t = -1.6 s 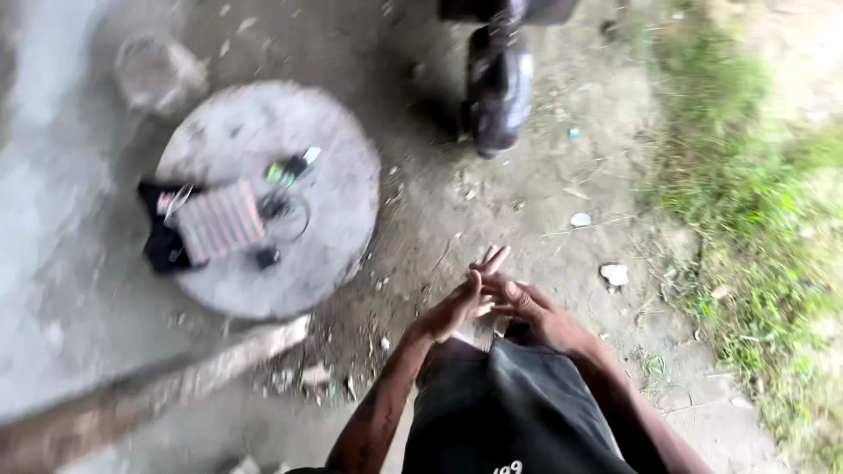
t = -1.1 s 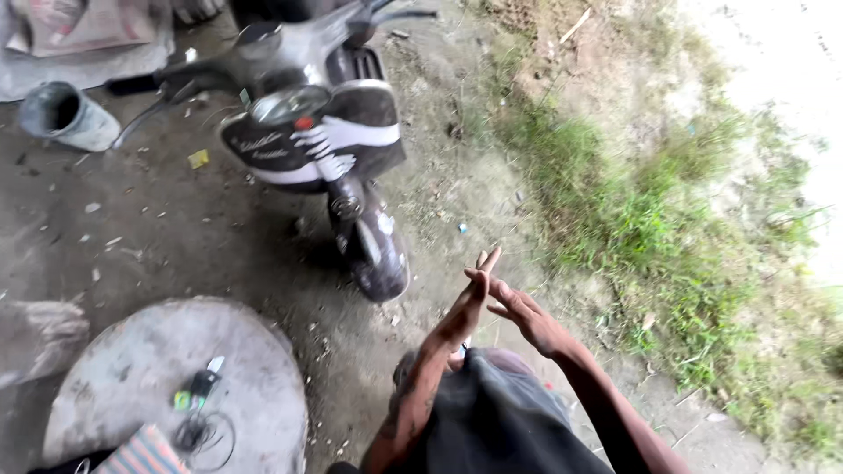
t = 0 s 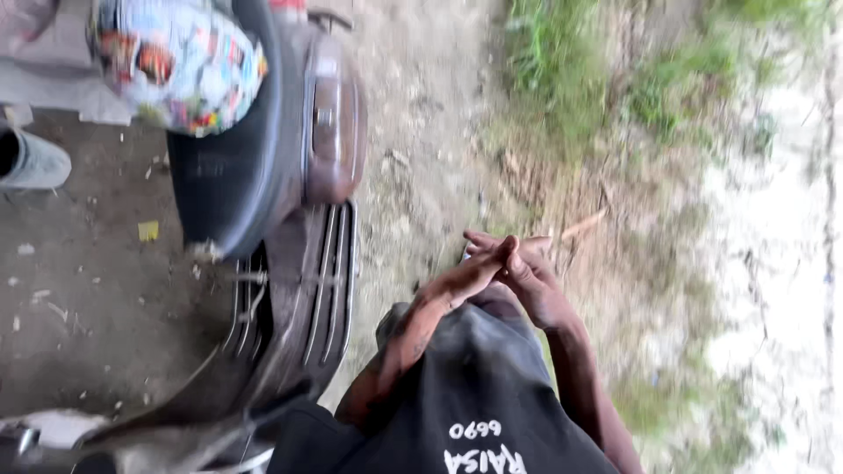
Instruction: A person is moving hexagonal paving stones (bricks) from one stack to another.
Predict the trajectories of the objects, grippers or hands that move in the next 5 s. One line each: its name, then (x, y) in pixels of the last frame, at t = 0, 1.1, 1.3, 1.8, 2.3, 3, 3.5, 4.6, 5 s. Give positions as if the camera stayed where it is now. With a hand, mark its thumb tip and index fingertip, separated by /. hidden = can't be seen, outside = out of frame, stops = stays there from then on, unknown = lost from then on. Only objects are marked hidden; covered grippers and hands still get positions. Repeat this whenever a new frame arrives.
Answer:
left hand: (539, 235)/(549, 272) outside outside outside outside outside outside outside outside
right hand: (512, 251)/(476, 237) outside outside outside outside outside outside outside outside

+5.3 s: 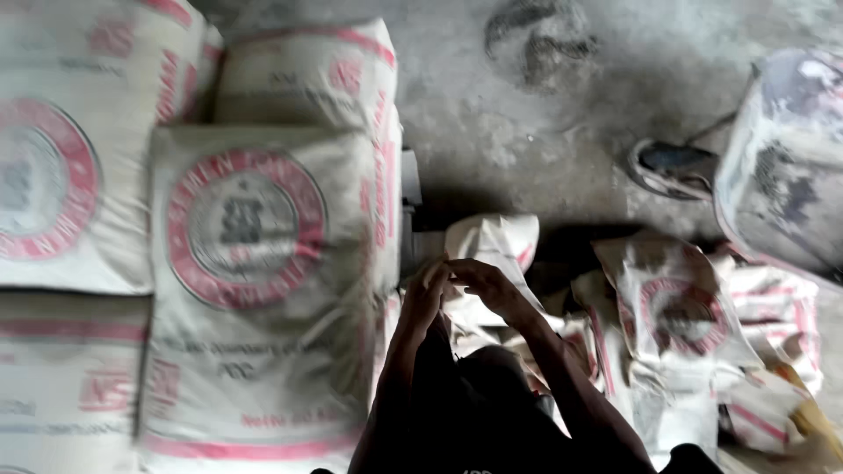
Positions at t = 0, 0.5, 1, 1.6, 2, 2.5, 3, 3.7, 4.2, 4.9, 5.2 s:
left hand: (445, 262)/(452, 254) (448, 61)/(453, 70) outside outside outside outside outside outside outside outside outside
right hand: (462, 266)/(444, 261) (466, 47)/(454, 66) outside outside outside outside outside outside outside outside outside

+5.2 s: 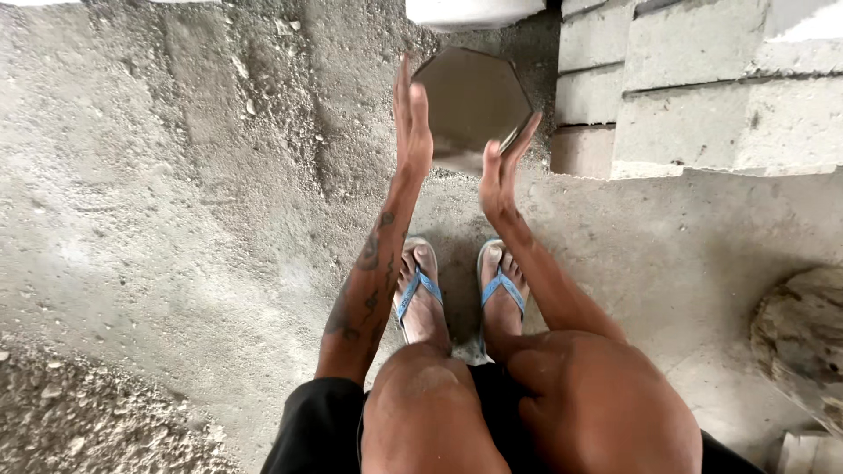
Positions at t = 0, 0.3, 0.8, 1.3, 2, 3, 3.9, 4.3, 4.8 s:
grey hexagonal paving stone: (470, 105) (461, 121) (450, 129) (201, 382) hidden hidden outside outside outside
left hand: (415, 92)/(403, 56) (403, 128)/(397, 86) (372, 90)/(422, 70) outside unknown
right hand: (496, 142)/(539, 112) (497, 165)/(528, 128) (521, 120)/(512, 87) unknown

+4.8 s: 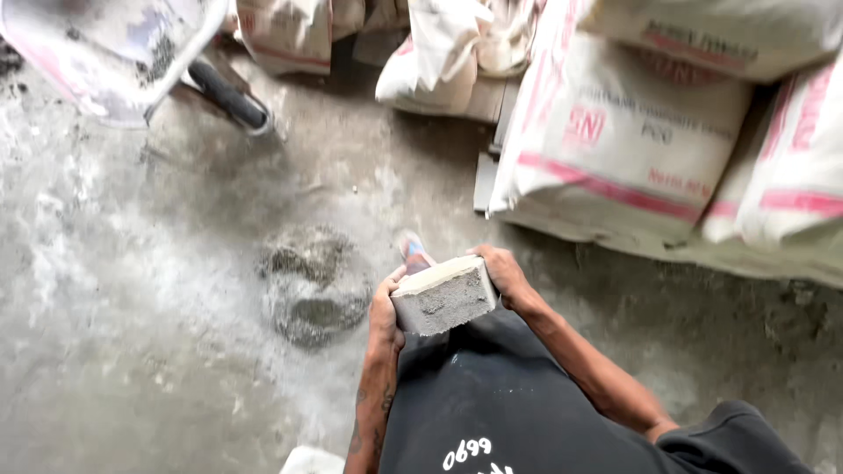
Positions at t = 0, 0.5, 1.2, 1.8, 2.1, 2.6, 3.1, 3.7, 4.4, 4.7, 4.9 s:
grey hexagonal paving stone: (444, 296) (424, 97) outside outside outside outside outside outside outside outside outside
left hand: (398, 285)/(403, 268) (381, 80)/(389, 81) outside outside outside outside outside outside outside outside outside
right hand: (474, 251)/(470, 266) (445, 36)/(447, 63) outside outside outside outside outside outside outside outside outside

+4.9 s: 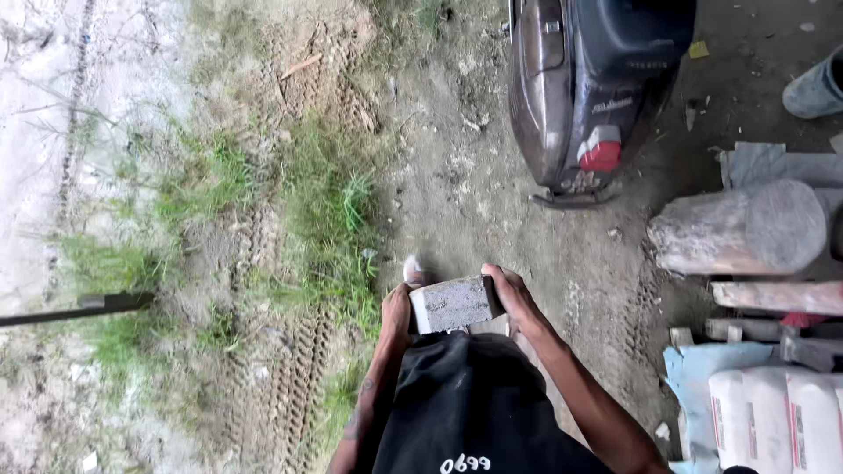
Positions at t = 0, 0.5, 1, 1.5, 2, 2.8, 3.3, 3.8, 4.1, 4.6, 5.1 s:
grey hexagonal paving stone: (454, 304) (431, 71) outside outside outside outside outside outside outside outside outside
left hand: (414, 282)/(420, 287) (399, 48)/(405, 60) outside outside outside outside outside outside outside outside outside
right hand: (480, 266)/(483, 283) (460, 35)/(464, 61) outside outside outside outside outside outside outside outside outside

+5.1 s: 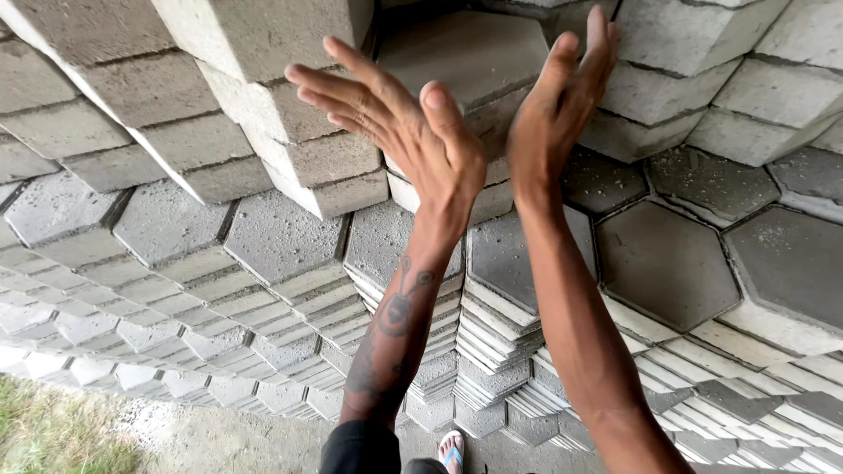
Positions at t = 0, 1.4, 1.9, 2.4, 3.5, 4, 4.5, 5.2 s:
left hand: (429, 92)/(332, 51) (391, 116)/(405, 125) unknown

